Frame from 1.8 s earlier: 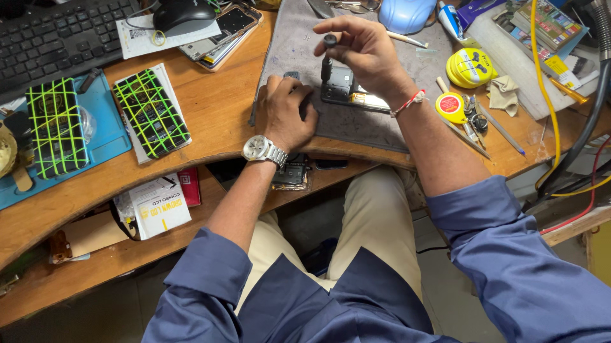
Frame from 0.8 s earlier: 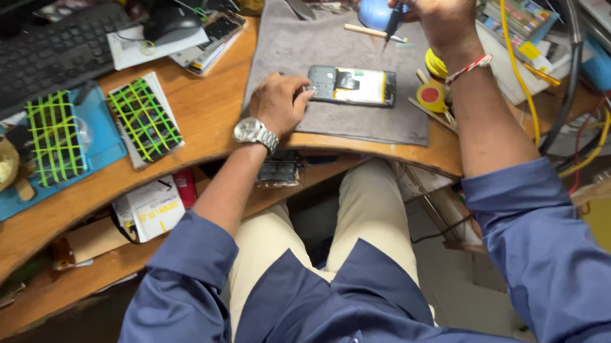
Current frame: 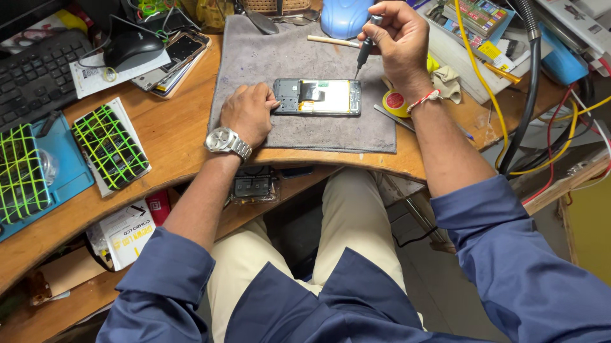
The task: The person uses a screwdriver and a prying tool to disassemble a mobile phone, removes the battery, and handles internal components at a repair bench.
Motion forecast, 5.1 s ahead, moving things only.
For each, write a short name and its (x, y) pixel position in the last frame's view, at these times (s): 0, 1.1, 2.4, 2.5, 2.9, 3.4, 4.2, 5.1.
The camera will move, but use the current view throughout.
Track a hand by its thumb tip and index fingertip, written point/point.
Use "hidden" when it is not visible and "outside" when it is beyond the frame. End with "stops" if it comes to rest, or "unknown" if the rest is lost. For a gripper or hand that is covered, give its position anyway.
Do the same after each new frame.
left hand: (277, 99)/(268, 104) (264, 108)/(257, 110) (260, 110)/(254, 112) (260, 109)/(253, 113) (260, 110)/(253, 112) (248, 50)/(243, 55) (318, 140)/(321, 134) (359, 83)/(354, 81)
right hand: (367, 25)/(371, 12) (348, 46)/(349, 33) (356, 45)/(353, 33) (354, 42)/(354, 30) (363, 40)/(359, 25) (353, 47)/(353, 32) (361, 40)/(358, 22) (368, 34)/(367, 16)

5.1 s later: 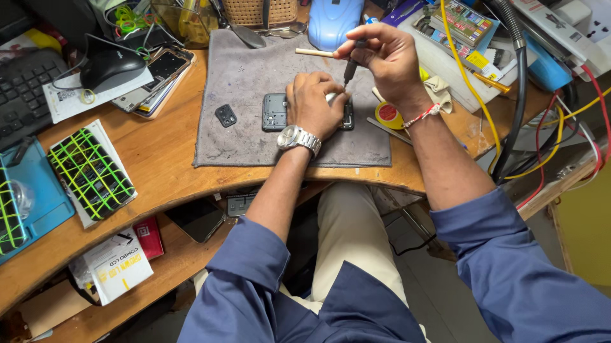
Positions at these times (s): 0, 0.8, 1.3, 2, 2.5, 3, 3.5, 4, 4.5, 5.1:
black precision screwdriver: (351, 67) (354, 71) (351, 71) (356, 70) (355, 73) (356, 64) (356, 74) stops
left hand: (347, 97)/(342, 95) (335, 87)/(333, 87) (335, 86)/(335, 87) (341, 89)/(338, 91) (340, 91)/(340, 90) (344, 94)/(342, 92) (323, 73)/(318, 87) (325, 73)/(316, 87) (325, 76)/(322, 83) (333, 83)/(329, 89)
right hand: (354, 49)/(351, 32) (350, 60)/(344, 45) (347, 63)/(339, 48) (351, 57)/(346, 44) (351, 64)/(348, 44) (357, 49)/(354, 29) (355, 61)/(352, 44) (349, 72)/(343, 59) (349, 69)/(342, 53) (351, 67)/(346, 52)

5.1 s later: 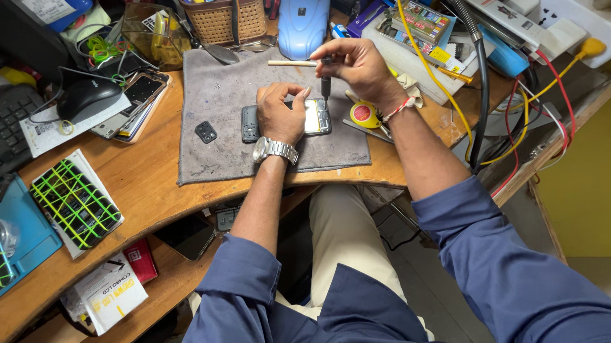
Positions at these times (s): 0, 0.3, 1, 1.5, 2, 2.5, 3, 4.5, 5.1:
black precision screwdriver: (327, 82) (326, 82) (327, 74) (330, 73) (318, 91) (322, 98) (319, 97) (319, 91) (319, 92)
left hand: (305, 90)/(301, 96) (306, 90)/(303, 93) (317, 99)/(315, 98) (307, 92)/(302, 97) (309, 96)/(306, 97) (316, 105)/(313, 105) (301, 87)/(295, 92) (297, 80)/(295, 83) (291, 81)/(292, 80)
right hand: (320, 73)/(313, 59) (322, 75)/(313, 58) (325, 61)/(319, 46) (328, 56)/(323, 42) (315, 78)/(311, 66) (318, 90)/(309, 80) (316, 88)/(307, 78) (313, 80)/(304, 68) (316, 84)/(305, 69)

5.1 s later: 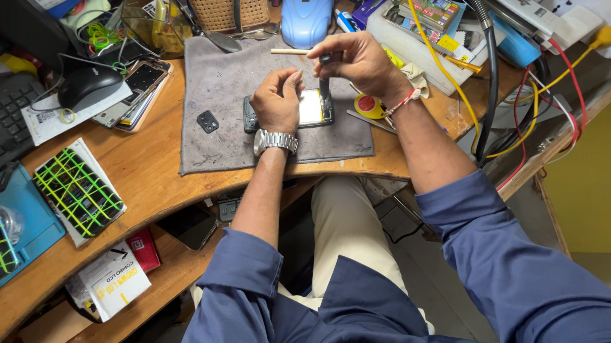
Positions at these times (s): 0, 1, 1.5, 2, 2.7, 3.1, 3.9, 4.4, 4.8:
black precision screwdriver: (325, 83) (327, 75) (330, 66) (343, 55) (331, 76) stops
left hand: (296, 72)/(297, 70) (309, 75)/(301, 80) (315, 83)/(310, 82) (317, 82)/(310, 88) (295, 72)/(295, 72) (294, 67)/(292, 81) (298, 70)/(294, 82) stops
right hand: (321, 75)/(311, 59) (326, 59)/(319, 45) (329, 50)/(325, 35) (342, 35)/(340, 20) (328, 61)/(321, 50) (326, 66)/(320, 55) (327, 74)/(316, 66) (326, 73)/(316, 63) (327, 70)/(315, 60)

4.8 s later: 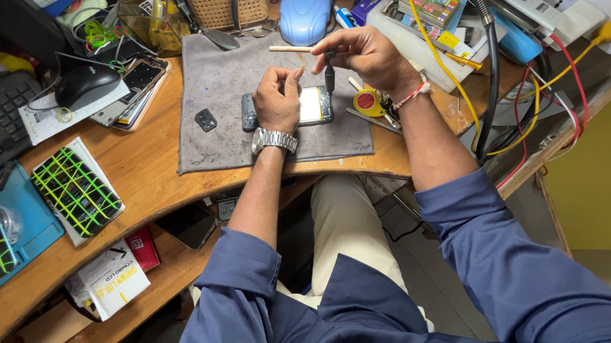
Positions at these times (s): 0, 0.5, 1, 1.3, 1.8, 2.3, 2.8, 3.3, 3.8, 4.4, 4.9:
black precision screwdriver: (329, 76) (329, 77) (333, 67) (334, 55) (328, 87) (330, 97) (330, 100) (331, 98) (330, 97) (330, 94) (327, 93)
left hand: (298, 69)/(294, 81) (301, 75)/(299, 81) (324, 96)/(320, 95) (324, 95)/(318, 95) (306, 75)/(303, 82) (308, 74)/(303, 84) (308, 79)/(305, 83) (311, 78)/(306, 84) (310, 78)/(307, 83) stops
right hand: (327, 67)/(315, 58) (324, 69)/(314, 53) (330, 53)/(323, 34) (339, 36)/(337, 17) (325, 72)/(318, 60) (329, 87)/(321, 79) (334, 95)/(322, 92) (328, 94)/(321, 86) (327, 96)/(321, 88) (329, 89)/(316, 81) (328, 85)/(312, 77)

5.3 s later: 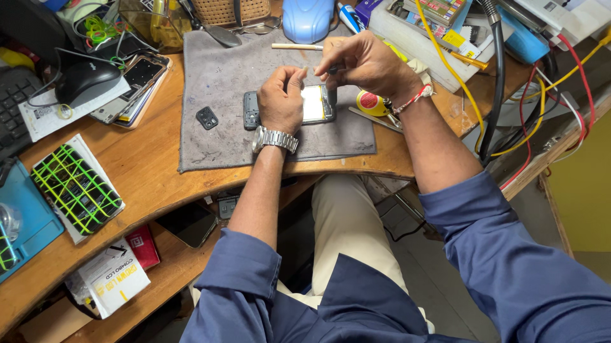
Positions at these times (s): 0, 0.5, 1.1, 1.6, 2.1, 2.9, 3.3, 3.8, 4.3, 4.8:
black precision screwdriver: (332, 91) (332, 93) (346, 59) (355, 80) (343, 92) (248, 43) (317, 38) (362, 36) (329, 70) (325, 86)
left hand: (302, 70)/(302, 77) (300, 67)/(298, 76) (335, 104)/(325, 103) (334, 118)/(327, 117) (326, 124)/(329, 119) (332, 120)/(331, 121) (315, 111)/(318, 108) (243, 53)/(244, 57) (248, 54)/(249, 54) (255, 76)/(250, 60)
right hand: (331, 83)/(317, 74) (330, 85)/(316, 73) (343, 40)/(341, 22) (346, 95)/(346, 92) (345, 112)/(343, 107) (251, 57)/(251, 56) (306, 17)/outside (372, 6)/outside (326, 55)/(321, 43) (320, 74)/(313, 62)

